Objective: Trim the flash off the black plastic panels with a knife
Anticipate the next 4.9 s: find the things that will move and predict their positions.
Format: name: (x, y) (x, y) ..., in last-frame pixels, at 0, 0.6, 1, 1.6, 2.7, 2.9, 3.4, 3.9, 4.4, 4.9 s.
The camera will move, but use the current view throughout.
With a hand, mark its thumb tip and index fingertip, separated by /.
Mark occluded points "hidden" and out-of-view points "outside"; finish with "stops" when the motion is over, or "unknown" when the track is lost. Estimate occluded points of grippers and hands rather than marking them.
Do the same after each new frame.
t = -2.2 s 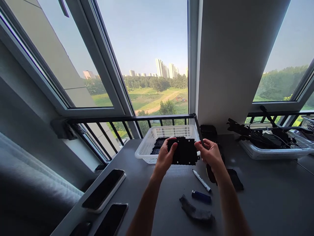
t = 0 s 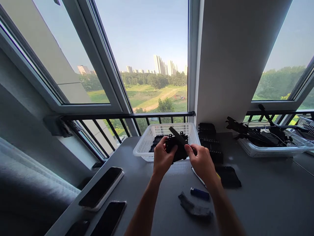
black plastic panel: (177, 149) (179, 148) (179, 154) (186, 142) (179, 135) (181, 136) (179, 135) (176, 138) stops
flat blade tool with yellow and black handle: (193, 151) (202, 148) (200, 151) (208, 143) (199, 149) (199, 150) (198, 149) (204, 147) (204, 148) (206, 145)
left hand: (179, 145)/(174, 141) (179, 146)/(173, 140) (171, 144)/(169, 141) (180, 141)/(179, 136) (175, 141)/(169, 137) (174, 141)/(169, 137) (174, 140)/(169, 137) (173, 139)/(167, 135) stops
right hand: (186, 145)/(188, 156) (194, 140)/(191, 146) (190, 148)/(187, 141) (195, 140)/(199, 139) (190, 146)/(197, 156) (190, 146)/(196, 156) (188, 147)/(194, 156) (197, 144)/(201, 153) (197, 144)/(201, 153) (199, 142)/(204, 152)

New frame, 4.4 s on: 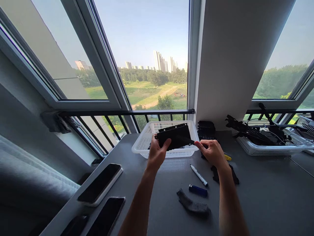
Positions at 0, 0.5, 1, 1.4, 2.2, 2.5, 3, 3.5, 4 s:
black plastic panel: (174, 136) (172, 135) (180, 136) (185, 134) (174, 148) (172, 146) (165, 145) (165, 145) (169, 145)
flat blade tool with yellow and black handle: (203, 146) (205, 143) (203, 143) (196, 145) (193, 148) (197, 152) (202, 151) stops
left hand: (170, 138)/(164, 133) (168, 137)/(163, 133) (179, 141)/(171, 138) (189, 150)/(188, 146) (177, 147)/(163, 141) (174, 147)/(160, 138) (169, 145)/(153, 136) (171, 145)/(155, 137) (174, 145)/(160, 136)
right hand: (196, 143)/(199, 152) (197, 140)/(202, 150) (191, 140)/(197, 139) (188, 140)/(185, 136) (187, 144)/(184, 151) (189, 148)/(196, 154) (192, 148)/(203, 156) (192, 149)/(203, 156) (195, 147)/(205, 155)

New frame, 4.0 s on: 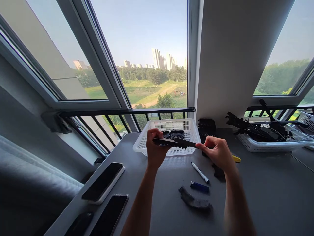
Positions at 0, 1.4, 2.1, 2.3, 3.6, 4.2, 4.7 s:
black plastic panel: (170, 143) (182, 148) (180, 140) (178, 139) (180, 145) (177, 142) (176, 143)
flat blade tool with yellow and black handle: (206, 148) (204, 147) (206, 138) (214, 137) (204, 149) (207, 149) (211, 150)
left hand: (175, 143)/(161, 134) (175, 146)/(173, 148) (179, 141)/(176, 135) (176, 142)/(175, 136) (178, 146)/(178, 144) (175, 144)/(173, 141) (175, 145)/(173, 142)
right hand: (196, 145)/(206, 152) (194, 139)/(199, 141) (200, 134)/(202, 136) (214, 130)/(211, 140) (196, 145)/(207, 152) (200, 145)/(211, 151) (202, 145)/(213, 152)

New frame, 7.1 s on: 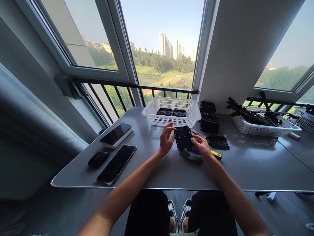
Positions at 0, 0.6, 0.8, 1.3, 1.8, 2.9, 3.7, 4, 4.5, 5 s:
black plastic panel: (183, 138) (174, 135) (174, 136) (176, 139) (177, 139) (173, 137) (169, 134) (172, 136) (168, 133) (168, 133)
grey sandpaper strip: (190, 156) (186, 152) (190, 148) (194, 131) (189, 137) (184, 137) (182, 138) (188, 136) (185, 145) (186, 147)
left hand: (176, 134)/(176, 131) (162, 126)/(179, 126) (163, 126)/(180, 128) (167, 128)/(183, 131) (168, 129)/(183, 131) (164, 127)/(177, 128) (160, 126)/(173, 125) (163, 126)/(177, 127) (157, 125)/(171, 124) (158, 125)/(171, 124)

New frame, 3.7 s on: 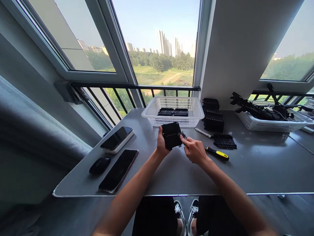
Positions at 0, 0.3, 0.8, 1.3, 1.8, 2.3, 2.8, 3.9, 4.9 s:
black plastic panel: (172, 135) (175, 138) (170, 134) (170, 135) (181, 142) (181, 142) (178, 139) (175, 137) (180, 140)
grey sandpaper strip: (186, 140) (192, 137) (189, 147) (190, 148) (190, 137) (188, 137) (187, 145) (189, 147) (184, 142)
left hand: (161, 127)/(176, 126) (165, 127)/(179, 128) (158, 127)/(172, 125) (159, 126)/(173, 125) (174, 132)/(186, 132) (172, 132)/(185, 131) (169, 130)/(182, 129) (165, 128)/(179, 127) (170, 130)/(183, 129)
right hand: (186, 145)/(180, 136) (193, 139)/(188, 129) (189, 143)/(183, 138) (186, 147)/(179, 141) (189, 141)/(185, 131) (186, 144)/(184, 133) (185, 146)/(182, 136) (189, 142)/(182, 138) (183, 148)/(180, 138)

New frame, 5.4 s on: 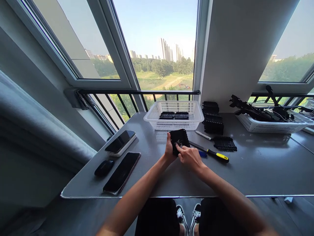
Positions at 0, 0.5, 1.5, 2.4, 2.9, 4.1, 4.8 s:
grey sandpaper strip: (181, 146) (183, 149) (186, 145) (181, 155) (185, 148) (187, 143) (180, 147)
left hand: (169, 133)/(182, 132) (167, 132)/(181, 132) (173, 134)/(185, 134) (165, 132)/(179, 130) (175, 134)/(187, 133) (176, 135)/(187, 135) (170, 132)/(182, 132)
right hand: (179, 153)/(176, 143) (182, 152)/(179, 142) (188, 144)/(182, 134) (180, 155)/(173, 153) (186, 144)/(180, 133) (188, 145)/(183, 133) (182, 153)/(174, 148)

